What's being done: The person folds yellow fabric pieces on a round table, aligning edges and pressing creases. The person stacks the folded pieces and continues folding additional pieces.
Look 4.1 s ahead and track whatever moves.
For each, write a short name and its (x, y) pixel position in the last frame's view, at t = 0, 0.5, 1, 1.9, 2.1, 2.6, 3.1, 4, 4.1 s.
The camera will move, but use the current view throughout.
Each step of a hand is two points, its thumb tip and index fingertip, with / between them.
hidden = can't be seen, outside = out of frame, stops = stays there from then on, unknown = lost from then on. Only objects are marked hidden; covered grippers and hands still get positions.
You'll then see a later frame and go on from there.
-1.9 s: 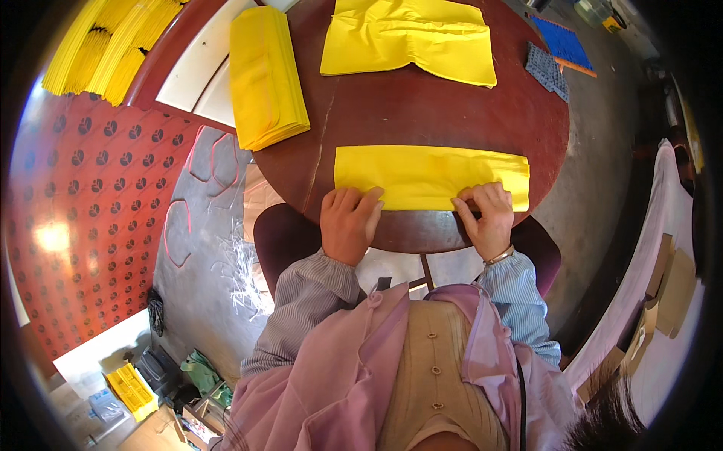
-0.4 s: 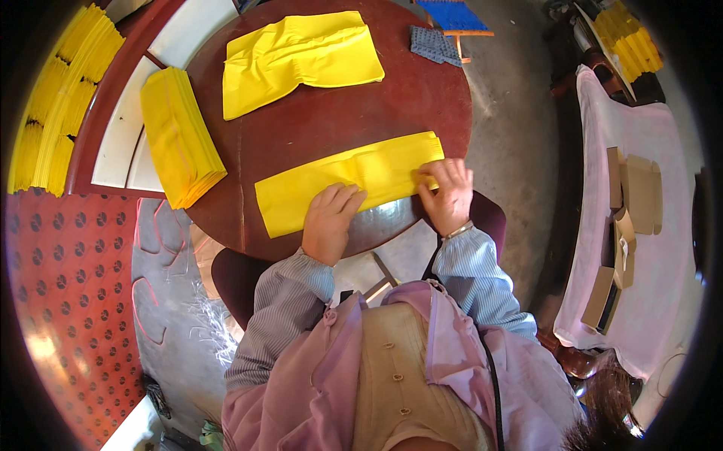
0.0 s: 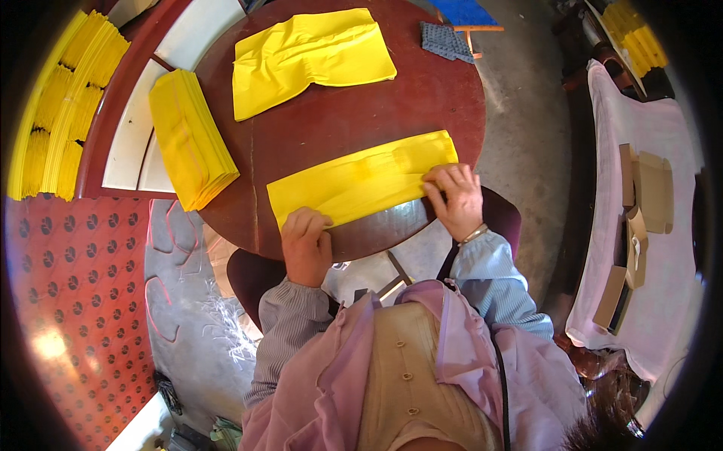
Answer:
left hand: (324, 231)/(327, 220) (331, 219)/(333, 207) (338, 236)/(345, 218) (350, 227)/(357, 210) (326, 243)/(327, 228) (373, 193)/(358, 158) (373, 196)/(341, 160) (360, 202)/(316, 167) (385, 194)/(349, 155)
right hand: (425, 187)/(428, 180) (438, 175)/(444, 173) (419, 196)/(419, 186) (387, 207)/(376, 197) (396, 202)/(393, 192) (391, 201)/(394, 192) (429, 184)/(429, 172) (396, 171)/(405, 131) (397, 170)/(405, 130)

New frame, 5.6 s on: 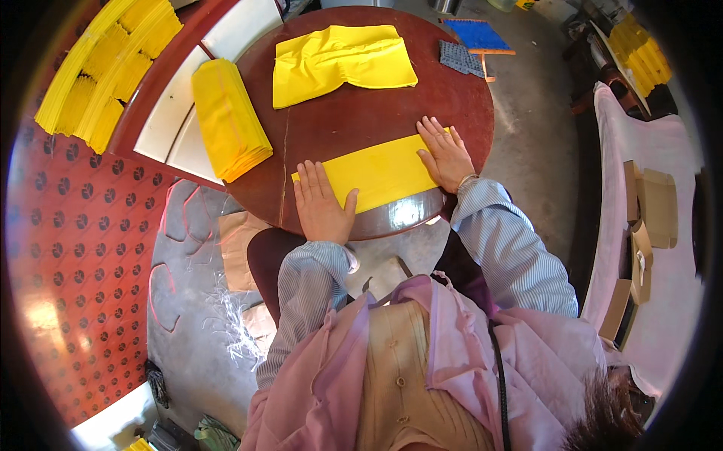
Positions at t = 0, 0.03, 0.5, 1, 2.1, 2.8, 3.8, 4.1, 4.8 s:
folded yellow fabric piece: (378, 173) (378, 172) (377, 173) (396, 192) (384, 195) (387, 190) (390, 190) (396, 182) (226, 116)
left hand: (353, 190)/(315, 163) (352, 190)/(315, 163) (352, 190)/(314, 164) (351, 180)/(345, 138) (378, 211)/(378, 206) (386, 207)/(382, 200) (380, 192)/(381, 185) (369, 153)/(370, 145) (209, 82)/(210, 83)
right hand: (419, 151)/(419, 124) (419, 151)/(419, 124) (419, 152)/(419, 124) (461, 198)/(462, 191) (438, 208)/(429, 211) (442, 214)/(435, 216) (449, 232)/(446, 227) (454, 244)/(452, 239) (243, 159)/(246, 155)

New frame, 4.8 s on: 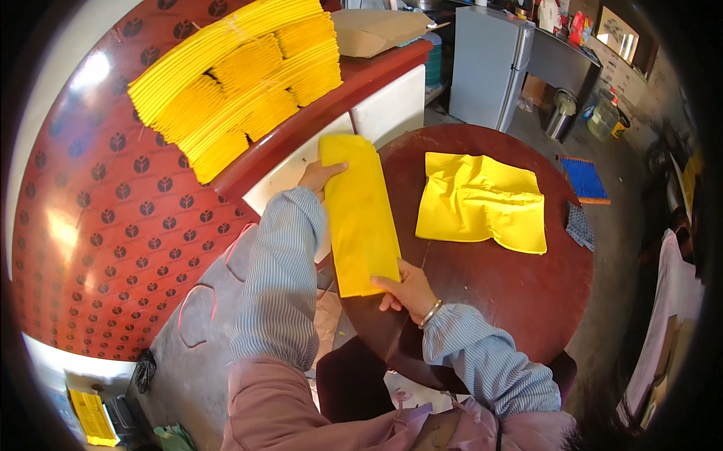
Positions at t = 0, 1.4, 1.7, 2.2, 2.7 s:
folded yellow fabric piece: (359, 214) (365, 218) (377, 233) (442, 305) (435, 307)
stack of folded yellow fabric: hidden (367, 225) (379, 240) (442, 311) (438, 312)
left hand: (348, 162)/(344, 159) (348, 215)/(346, 201) (365, 231)/(361, 214) (414, 292)/(380, 272) (397, 264)/(391, 243)
right hand: (370, 278)/(371, 269) (405, 224)/(400, 213) (415, 235)/(405, 225) (480, 276)/(461, 264) (443, 250)/(436, 229)

